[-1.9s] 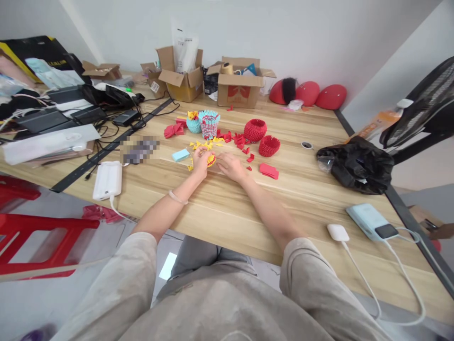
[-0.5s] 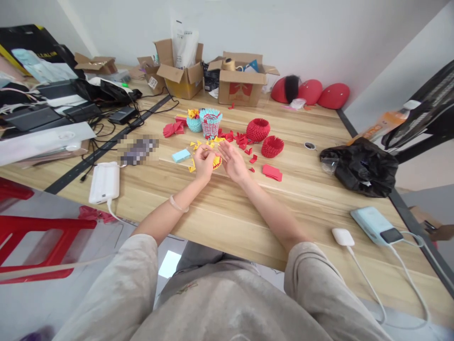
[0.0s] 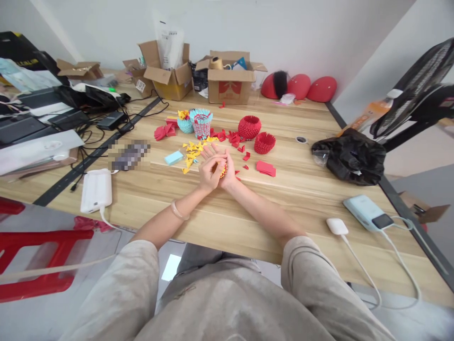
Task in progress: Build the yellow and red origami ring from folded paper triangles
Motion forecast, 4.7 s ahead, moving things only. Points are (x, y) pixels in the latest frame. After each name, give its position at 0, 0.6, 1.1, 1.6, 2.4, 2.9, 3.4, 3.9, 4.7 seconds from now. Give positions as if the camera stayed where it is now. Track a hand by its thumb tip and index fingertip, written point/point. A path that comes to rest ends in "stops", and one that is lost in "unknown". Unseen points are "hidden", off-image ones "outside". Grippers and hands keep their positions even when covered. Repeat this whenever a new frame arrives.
yellow and red origami ring: (221, 170) (222, 170) (223, 169) (221, 168) (223, 162) (225, 160) (216, 151) (217, 151) (213, 157)
left hand: (221, 162)/(227, 161) (224, 164)/(227, 164) (223, 162)/(225, 162) (222, 160)/(224, 151) (210, 150)/(214, 148) (227, 163)/(217, 152) (215, 151)/(212, 147) (211, 147)/(212, 147) (214, 155)/(209, 153)
right hand: (225, 149)/(211, 142) (225, 148)/(205, 148) (230, 147)/(214, 146) (227, 146)/(218, 138) (238, 147)/(218, 144) (235, 145)/(226, 135) (222, 149)/(221, 151) (223, 147)/(219, 148) (215, 156)/(219, 154)

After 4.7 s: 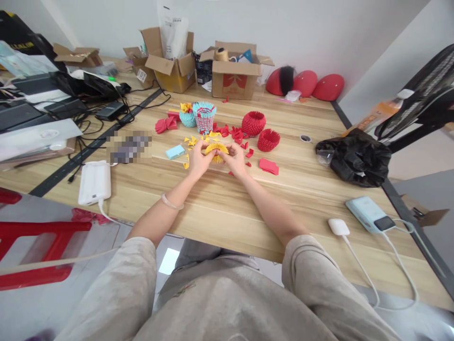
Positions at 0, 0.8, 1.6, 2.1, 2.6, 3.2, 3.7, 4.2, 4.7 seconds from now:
yellow and red origami ring: (216, 152) (210, 152) (215, 152) (214, 147) (214, 151) (207, 159) (211, 166) (213, 165) (213, 160)
left hand: (218, 150)/(212, 147) (212, 151)/(208, 149) (211, 151)/(211, 147) (215, 152)/(212, 141) (211, 143)/(212, 143) (209, 147)/(211, 149) (220, 154)/(215, 157) unknown
right hand: (218, 152)/(222, 149) (215, 156)/(219, 150) (222, 150)/(221, 147) (221, 148)/(221, 137) (212, 160)/(212, 143) (206, 167)/(202, 154) (209, 166)/(208, 166) (211, 160)/(208, 158) (262, 155)/(260, 153)

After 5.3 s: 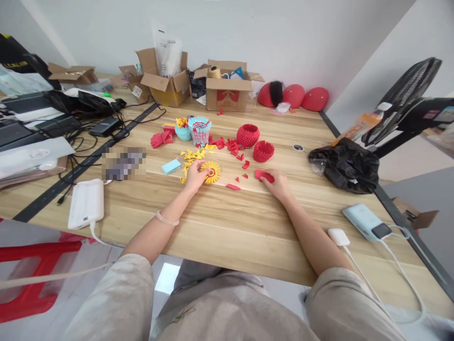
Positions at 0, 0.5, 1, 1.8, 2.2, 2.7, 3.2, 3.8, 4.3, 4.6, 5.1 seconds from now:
small red paper sheet: hidden hidden (229, 188) (225, 199) (222, 201) (228, 198) (228, 206) (227, 193) stops
left hand: (212, 169)/(207, 163) (210, 169)/(205, 159) (233, 194)/(233, 194) (229, 197)/(228, 199) (228, 196)/(227, 197) (228, 196)/(227, 198) (229, 204)/(228, 208) (228, 195)/(226, 199) stops
right hand: (262, 178)/(261, 172) (246, 164)/(244, 166) (230, 190)/(234, 191) (233, 200)/(230, 199) (232, 206)/(226, 205) (232, 202)/(228, 198) (229, 197)/(227, 201) (231, 201)/(226, 201) (231, 195)/(232, 198) (230, 196)/(232, 199) (230, 195)/(235, 197)

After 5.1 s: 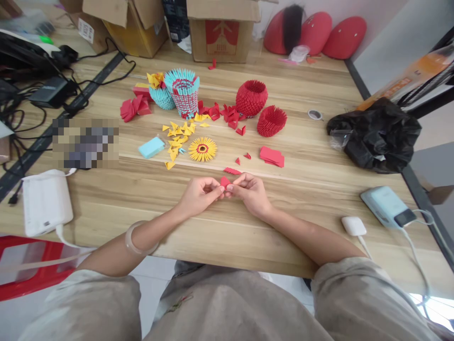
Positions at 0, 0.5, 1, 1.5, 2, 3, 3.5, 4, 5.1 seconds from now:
small red paper sheet: (225, 183) (226, 186) (224, 187) (225, 189) (225, 193) (221, 186) (210, 168) (208, 170) (209, 174)
left hand: (227, 189)/(224, 195) (226, 192)/(224, 194) (225, 188)/(220, 186) (225, 187)/(224, 185) (227, 188)/(226, 187) (219, 183)/(225, 182) (209, 172)/(212, 161) (211, 176)/(210, 164) (214, 180)/(213, 171)
right hand: (228, 187)/(234, 188) (226, 190)/(226, 192) (230, 186)/(225, 178) (231, 182)/(228, 187) (229, 188)/(227, 188) (256, 179)/(252, 171) (386, 223)/(397, 206) (377, 203)/(396, 180) (214, 181)/(215, 179)

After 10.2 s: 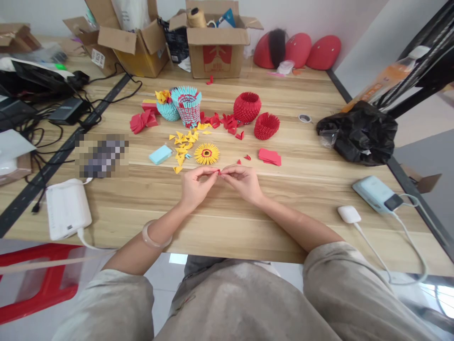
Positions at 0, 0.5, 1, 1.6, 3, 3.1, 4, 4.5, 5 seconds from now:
left hand: (219, 175)/(219, 171) (219, 171)/(221, 168) (214, 165)/(214, 166) (217, 168)/(214, 164) (218, 170)/(214, 165) (218, 170)/(214, 165) (222, 175)/(220, 171) stops
right hand: (220, 176)/(219, 176) (222, 174)/(223, 173) (231, 167)/(226, 167) (229, 172)/(227, 172) (234, 166)/(237, 162) (232, 170)/(232, 162) (229, 174)/(231, 170) stops

